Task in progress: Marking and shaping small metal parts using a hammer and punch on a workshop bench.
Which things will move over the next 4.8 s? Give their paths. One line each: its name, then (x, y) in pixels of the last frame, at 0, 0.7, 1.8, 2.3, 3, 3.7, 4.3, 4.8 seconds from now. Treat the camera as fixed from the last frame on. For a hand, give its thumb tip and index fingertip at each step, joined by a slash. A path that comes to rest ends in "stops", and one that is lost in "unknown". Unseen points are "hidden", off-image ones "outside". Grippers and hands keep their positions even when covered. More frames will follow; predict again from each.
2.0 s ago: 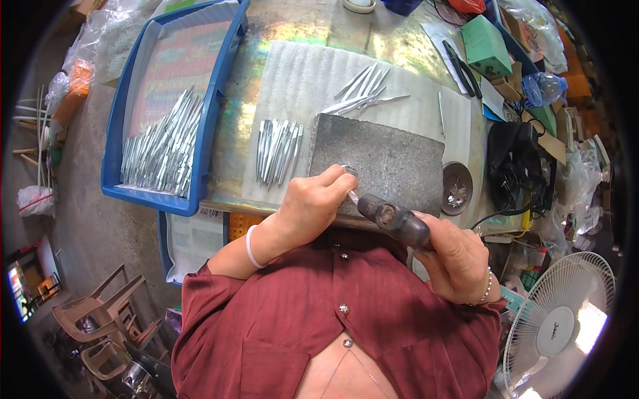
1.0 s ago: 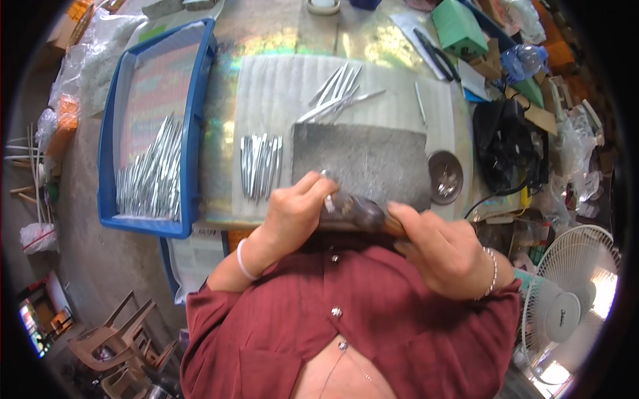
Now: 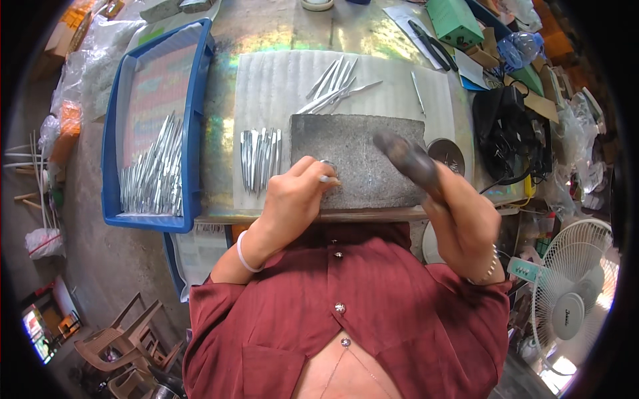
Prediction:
ball-peen hammer with wooden handle: (419, 172) (390, 149) stops
slim silver metal handle: (327, 180) (352, 226) (361, 211) (360, 236) (314, 172) (331, 192) (330, 217) (340, 221)
thin pointed silver metal piece: (417, 94) (417, 94) (417, 94) (417, 94) (423, 78) (346, 183) (337, 216) (348, 217)
left hand: (329, 182)/(331, 175) (351, 219)/(366, 228) (348, 231)/(363, 232) (358, 240)/(363, 247) (309, 169)/(329, 155) (328, 203)/(331, 194) (338, 206)/(336, 206) (348, 191)/(341, 200)
right hand: (422, 195)/(424, 156) (355, 181)/(343, 198) (348, 221)/(346, 221) (345, 239)/(347, 228) (424, 79)/(425, 70) (339, 190)/(343, 181) (340, 186)/(348, 191) (351, 162)/(359, 177)

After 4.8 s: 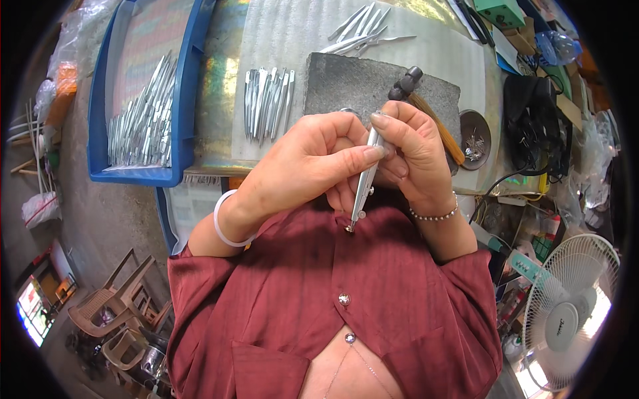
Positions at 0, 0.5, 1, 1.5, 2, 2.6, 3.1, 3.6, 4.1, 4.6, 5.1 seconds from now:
slim silver metal handle: (362, 185) (373, 195) (385, 190) (388, 182) (369, 145) (299, 124) (318, 171) (382, 155) (404, 145) (402, 132) (396, 133)
thin pointed silver metal piece: (369, 180) (381, 193) (393, 187) (396, 180) hidden hidden (467, 64) stops
left hand: (378, 149)/(366, 159) (398, 175)/(377, 176) (419, 166)/(396, 173) (421, 160)/(396, 166) (382, 125)/(374, 127) (274, 120)/(274, 113) (314, 187)/(312, 174) (385, 153)/(381, 155) (406, 141)/(403, 145) (402, 127)/(402, 130) (399, 142)/(391, 136)
right hand: (382, 115)/(390, 134) (408, 134)/(411, 152) (428, 137)/(425, 150) (429, 136)/(424, 148) (488, 66)/(474, 75) (355, 154)/(344, 125) (315, 159)/(305, 156) (386, 129)/(387, 132) (409, 119)/(411, 125) (402, 104)/(401, 107) (403, 107)/(394, 106)

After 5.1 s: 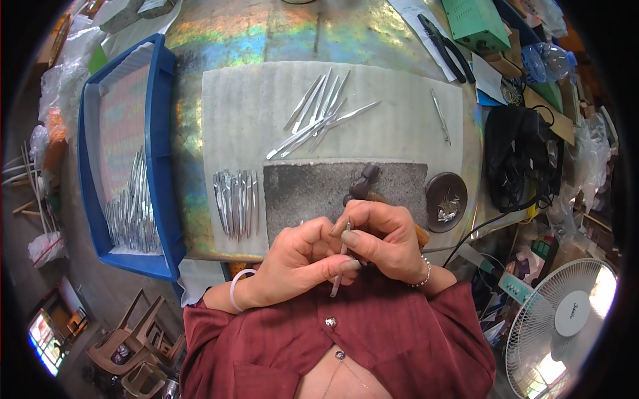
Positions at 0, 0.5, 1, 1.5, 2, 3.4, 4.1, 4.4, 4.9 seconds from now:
ball-peen hammer with wooden handle: (366, 188) (366, 188) (366, 188) (366, 188) (366, 188) (366, 188) (380, 204) (376, 195) (400, 204)
slim silver metal handle: (342, 257) (325, 274) (325, 277) (315, 292) (313, 291) (244, 260) (239, 190) hidden hidden
left hand: (347, 261)/(341, 253) (337, 277)/(328, 263) (331, 276)/(333, 268) (318, 287)/(329, 284) (315, 291)/(325, 281) (224, 264)/(234, 248) (248, 179)/(238, 168) (283, 113)/(277, 104) (287, 110)/(281, 108)
right hand: (349, 235)/(340, 232) (334, 246)/(323, 244) (330, 249)/(325, 247) (316, 268)/(322, 265) (314, 275)/(311, 267) (291, 273)/(284, 259) (389, 230)/(396, 212) (385, 217)/(391, 191) (400, 223)/(407, 204)

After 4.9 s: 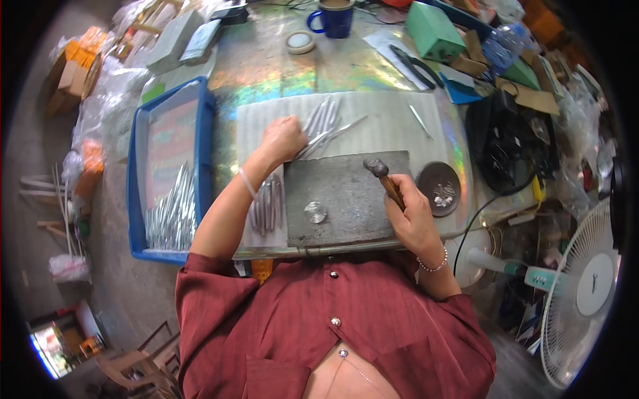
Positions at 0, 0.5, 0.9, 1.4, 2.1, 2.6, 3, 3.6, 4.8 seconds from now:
ball-peen hammer with wooden handle: (388, 186) (449, 174) (438, 164) (453, 160) (404, 179) (340, 195) (336, 208) (334, 209) (347, 198)
slim silver metal handle: (310, 120) (261, 135) (279, 195) (279, 221) (270, 211) (265, 205) (272, 216) (270, 220) (280, 214)
left hand: (296, 134)/(291, 134) (243, 160)/(238, 162) (249, 225)/(247, 218) (275, 237)/(276, 227) (308, 205)/(304, 200) (290, 211)/(297, 211) (287, 223)/(298, 221) (291, 230)/(297, 224) (301, 216)/(304, 214)
right hand: (390, 199)/(390, 180) (446, 179)/(450, 177) (441, 179)/(446, 175) (438, 173)/(439, 173) (388, 197)/(391, 188) (322, 229)/(324, 220) (315, 233)/(320, 228) (319, 231)/(318, 218) (346, 212)/(343, 193)

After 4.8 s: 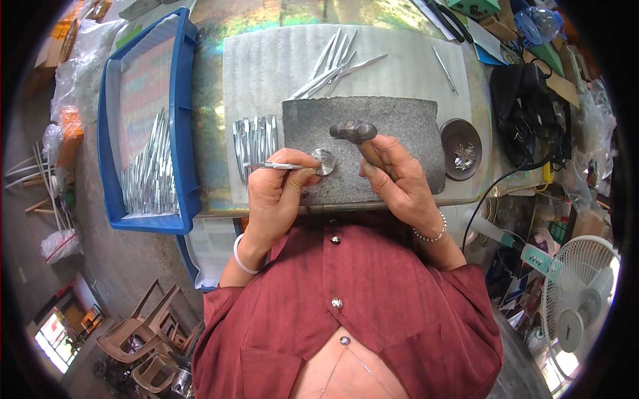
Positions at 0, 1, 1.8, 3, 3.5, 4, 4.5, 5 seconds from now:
ball-peen hammer with wooden handle: (367, 150) (302, 237) (324, 237) (431, 383) (367, 134) (363, 138) stops
slim silver metal handle: (286, 167) (325, 185) (328, 179) (332, 177) (236, 156) (255, 151) (274, 149) (308, 157)
thin pointed silver metal piece: (445, 71) (445, 71) (445, 71) (445, 71) (445, 71) (445, 71) (450, 51) (379, 168)
left hand: (309, 169)/(314, 165) (336, 193)/(336, 172) (319, 177)/(327, 171) (319, 173)/(326, 170) (254, 163)/(279, 166) (279, 164)/(281, 136) (280, 154)/(296, 141) (319, 177)/(325, 169)
right hand: (368, 168)/(364, 143) (331, 220)/(326, 208) (400, 229)/(379, 199) (417, 246)/(396, 210) (391, 153)/(387, 119) (437, 77)/(441, 59) (450, 55)/(451, 48) (383, 152)/(367, 146)

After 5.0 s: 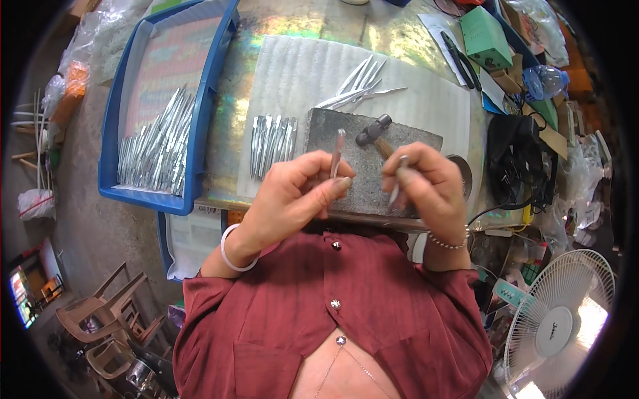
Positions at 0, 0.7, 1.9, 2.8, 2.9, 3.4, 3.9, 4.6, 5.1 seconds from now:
slim silver metal handle: (336, 162) (343, 196) (338, 219) (352, 219) (354, 218) (365, 219) (349, 185) (341, 181) (326, 208)
thin pointed silver metal piece: (397, 182) (365, 191) (348, 216) (357, 217) (360, 216) (372, 217) (457, 130) (448, 108) (448, 108)
left hand: (344, 181)/(348, 176) (338, 207)/(344, 191) (351, 197)/(342, 202) (373, 196)/(359, 199) (376, 197)/(361, 200) (390, 198)/(373, 202) (365, 174)/(354, 177) (313, 168)/(319, 170) (321, 216)/(323, 212)
right hand: (404, 169)/(391, 162) (356, 201)/(360, 184) (356, 173)/(360, 181) (377, 164)/(377, 176) (382, 164)/(381, 177) (394, 169)/(394, 183) (478, 98)/(470, 105) (350, 197)/(345, 176) (335, 184)/(334, 187)

